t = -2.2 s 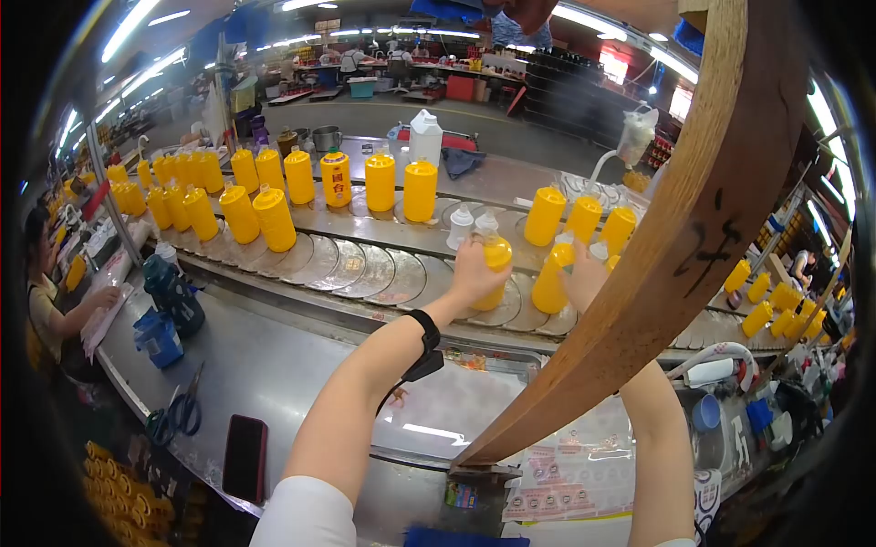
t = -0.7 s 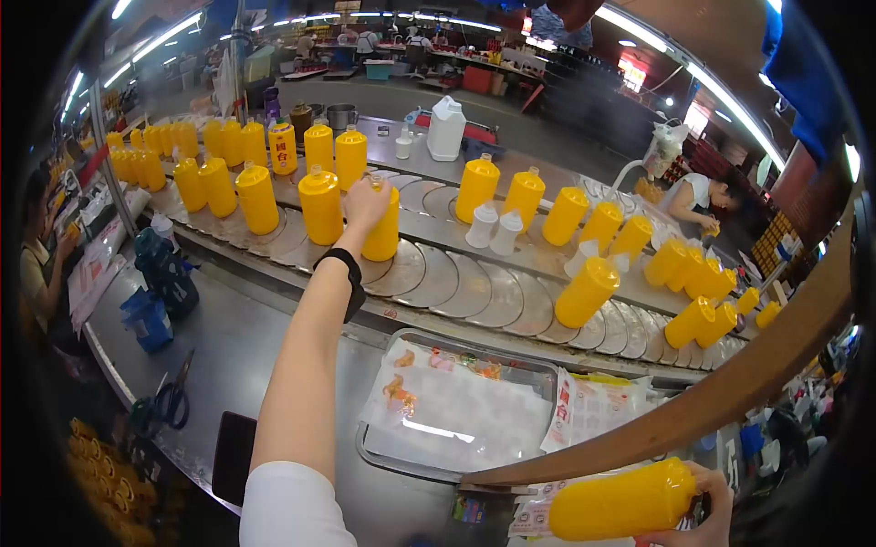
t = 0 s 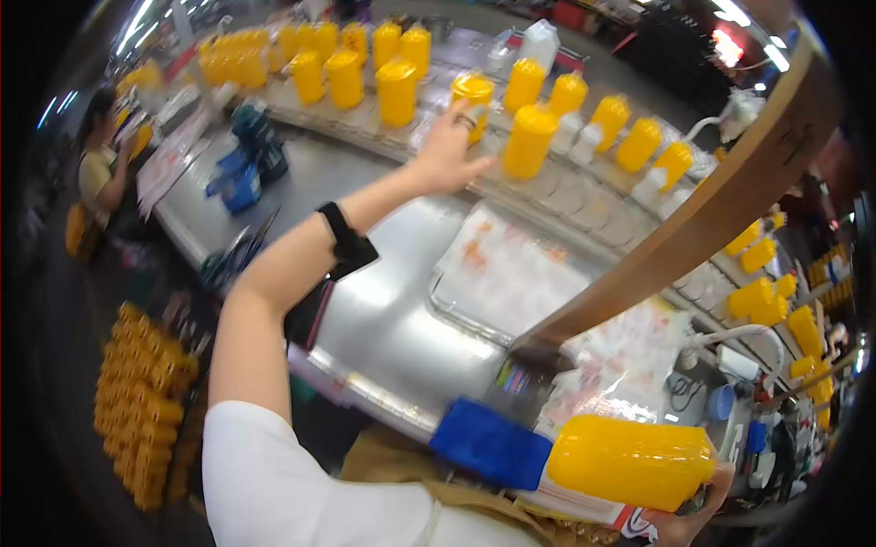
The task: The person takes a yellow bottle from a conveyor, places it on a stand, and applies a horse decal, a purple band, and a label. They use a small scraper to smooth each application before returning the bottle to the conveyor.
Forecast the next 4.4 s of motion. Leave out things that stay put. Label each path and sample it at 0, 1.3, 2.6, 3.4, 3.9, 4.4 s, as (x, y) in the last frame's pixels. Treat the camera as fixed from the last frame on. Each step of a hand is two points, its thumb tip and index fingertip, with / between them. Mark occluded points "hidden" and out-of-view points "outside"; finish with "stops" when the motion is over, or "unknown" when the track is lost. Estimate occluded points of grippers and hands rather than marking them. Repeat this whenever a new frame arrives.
embossed yellow bottle: (632, 462) (558, 466) (533, 424) (510, 412) (530, 425) (535, 424)
thin brown band decal: hidden hidden hidden (585, 500) (590, 455) (577, 450)
small green-black scraper: hidden (606, 491) (565, 432) (555, 483) (623, 476) (614, 470)
left hand: (493, 162)/(474, 116) (540, 497)/(562, 428) (547, 423)/(536, 394) (528, 408)/(512, 375) (527, 427)/(527, 377) (538, 435)/(530, 390)
right hand: (637, 504)/(700, 463) (543, 507)/(594, 461) (557, 419)/(563, 396) (553, 489)/(564, 486) (610, 464)/(611, 463) (596, 459)/(593, 459)

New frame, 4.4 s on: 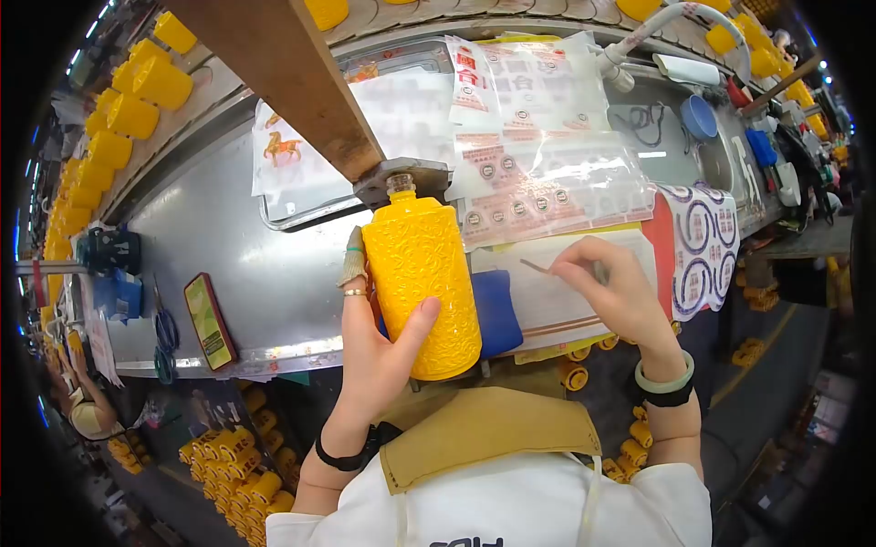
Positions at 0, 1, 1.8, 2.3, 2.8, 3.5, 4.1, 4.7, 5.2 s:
thin brown band decal: (535, 267) (441, 376) (444, 370) (447, 370) (455, 367) (455, 366) (458, 366) (450, 367) (449, 368)
small green-black scraper: (598, 272) (513, 378) (518, 373) (518, 373) (528, 366) stops
left hand: (433, 299)/(389, 247) (446, 381)/(373, 292) (419, 381)/(362, 332) (416, 373)/(408, 359) (425, 369)/(434, 369) (429, 372)/(437, 371) (438, 368)/(440, 368) (426, 361)/(395, 344) (429, 363)/(394, 347)
right hand: (560, 271)/(560, 270) (460, 382)/(469, 377) (467, 375)/(477, 370) (466, 373)/(474, 369) (477, 369)/(484, 364) (486, 366)/(493, 359) stops

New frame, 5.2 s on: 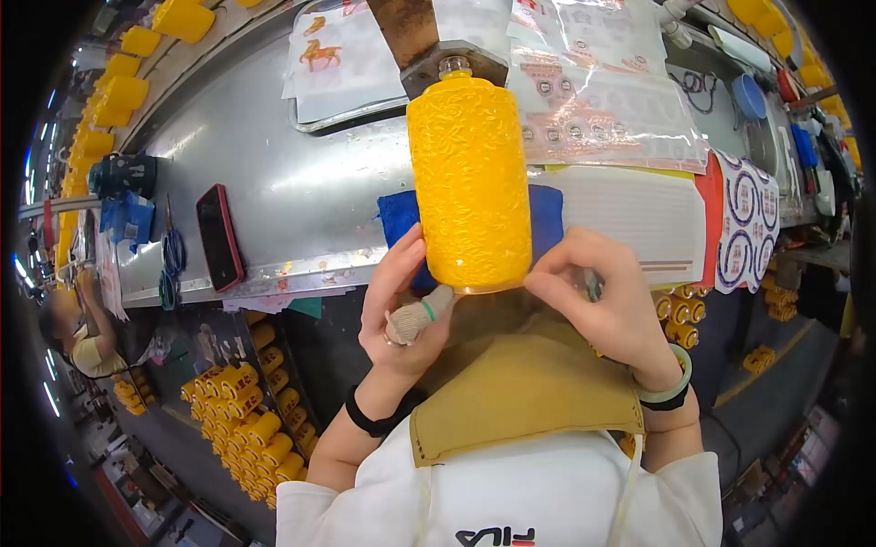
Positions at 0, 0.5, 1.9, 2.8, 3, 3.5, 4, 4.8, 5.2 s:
small green-black scraper: (591, 284) (595, 284) hidden (560, 274) (549, 285) (547, 311) (557, 315) (543, 317) (543, 316)
left hand: (466, 281)/(429, 250) (462, 284)/(473, 277) (476, 287)/(486, 285) (481, 296)/(434, 248) (489, 294)/(432, 244) (469, 289)/(475, 288) stops
right hand: (538, 283)/(542, 278) (539, 282)/(543, 277) (540, 281)/(550, 277) (560, 263)/(559, 241) (560, 275)/(554, 253) (535, 291)/(552, 272) (518, 297)/(526, 288) (510, 287)/(529, 289) (509, 288)/(531, 289)

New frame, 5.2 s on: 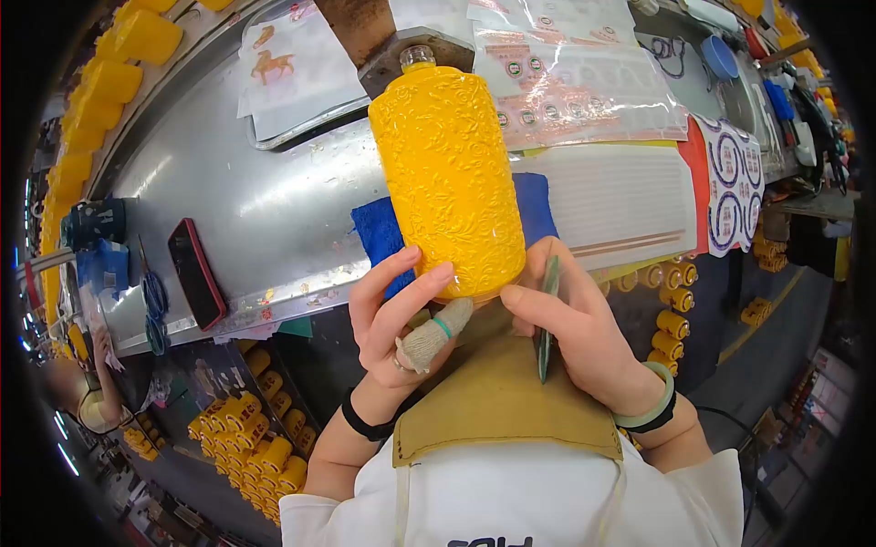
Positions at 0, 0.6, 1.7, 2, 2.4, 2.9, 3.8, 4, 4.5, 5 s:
embossed yellow bottle: (448, 181) (446, 181) (448, 181) (442, 178) (444, 182) (444, 182) (439, 183) (443, 183) (426, 180) (441, 179)
horse decal: (272, 64) (272, 64) (272, 64) (272, 64) (272, 64) (274, 67) (332, 104) (314, 94) (424, 164) (453, 168)
small green-black scraper: (546, 316) (551, 317) (628, 259) (619, 221) (617, 184) (595, 241) (526, 283) (549, 261) (571, 148) (548, 149)
left hand: (460, 297)/(469, 301) (458, 304)/(478, 301) (469, 304)/(478, 296) (492, 291)/(505, 286) (313, 107)/(269, 69) (344, 120)/(301, 98) (334, 114)/(335, 93) (306, 101)/(294, 69) (458, 219)/(403, 96) (415, 163)/(374, 107)
right hand: (507, 292)/(529, 288) (497, 299)/(532, 286) (623, 212)/(591, 207) (578, 201)/(563, 191) (575, 159)/(563, 159) (545, 231)/(542, 205) (478, 304)/(499, 163) (494, 285)/(502, 161) (502, 154)/(494, 85) (481, 154)/(478, 87)

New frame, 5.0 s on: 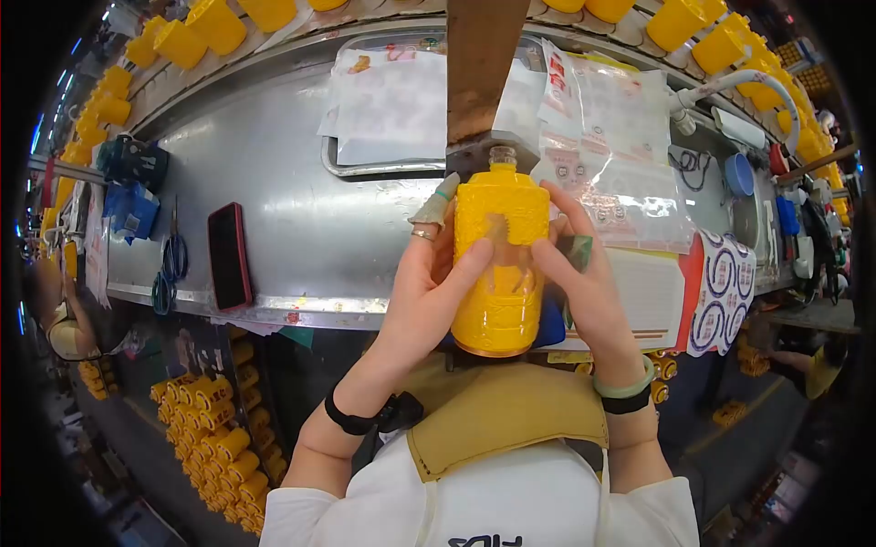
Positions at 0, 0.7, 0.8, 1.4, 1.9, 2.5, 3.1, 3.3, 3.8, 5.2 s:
small green-black scraper: (578, 256) (578, 256) (578, 255) (579, 255) (576, 256) (578, 256) (578, 253) (579, 254) (572, 202) (570, 231)
left hand: (487, 246)/(458, 185) (481, 250)/(455, 187) (480, 250)/(455, 188) (479, 247)/(457, 186) (461, 251)/(447, 192) (493, 275)/(453, 192) (504, 280)/(457, 195) (503, 280)/(457, 195) (506, 280)/(455, 191) (494, 275)/(453, 195)
right hand: (531, 249)/(539, 193) (531, 249)/(543, 188) (531, 251)/(543, 188) (531, 253)/(540, 192) (527, 249)/(542, 185) (530, 251)/(545, 187) (524, 251)/(541, 185) (531, 253)/(544, 187) (607, 206)/(584, 164) (514, 248)/(535, 185)

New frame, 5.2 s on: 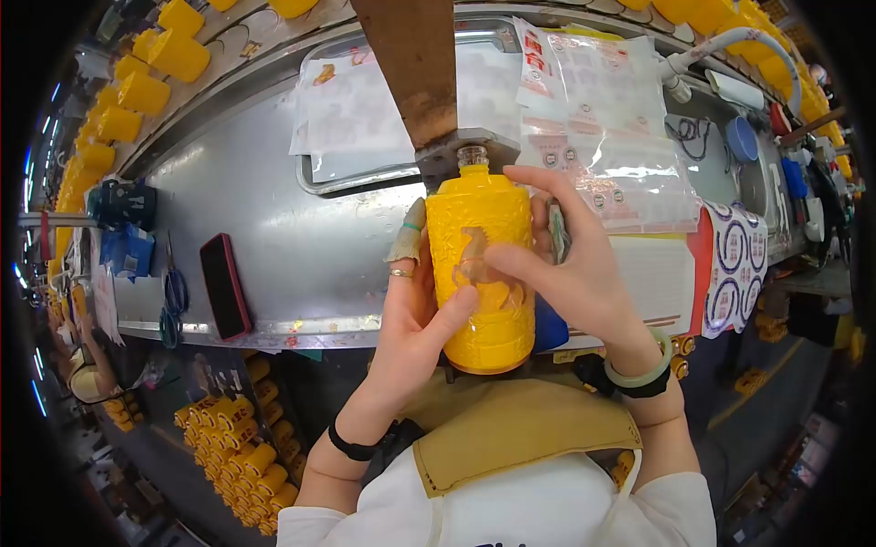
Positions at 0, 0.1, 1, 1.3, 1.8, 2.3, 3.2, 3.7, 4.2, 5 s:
horse decal: (486, 268) (486, 267) (488, 269) (489, 268) (474, 270) (467, 269) (481, 266) (484, 268) (482, 269) (499, 265)
small green-black scraper: (557, 232) (556, 233) (514, 186) (561, 217) (563, 244) (562, 264) (560, 242) (558, 248) (554, 232) (494, 352)
left hand: (474, 292)/(425, 205) (474, 290)/(425, 204) (458, 305)/(413, 210) (519, 347)/(474, 258) (504, 350)/(452, 258) (515, 361)/(494, 268) (426, 248)/(418, 194) (464, 250)/(437, 183) (388, 254)/(433, 205) (514, 382)/(418, 277)
right hand: (494, 260)/(515, 183) (493, 259)/(516, 182) (532, 207)/(498, 167) (579, 204)/(556, 169) (505, 256)/(519, 183) (583, 214)/(525, 184) (517, 250)/(517, 185) (500, 256)/(518, 180) (563, 236)/(554, 173) (508, 395)/(492, 396)

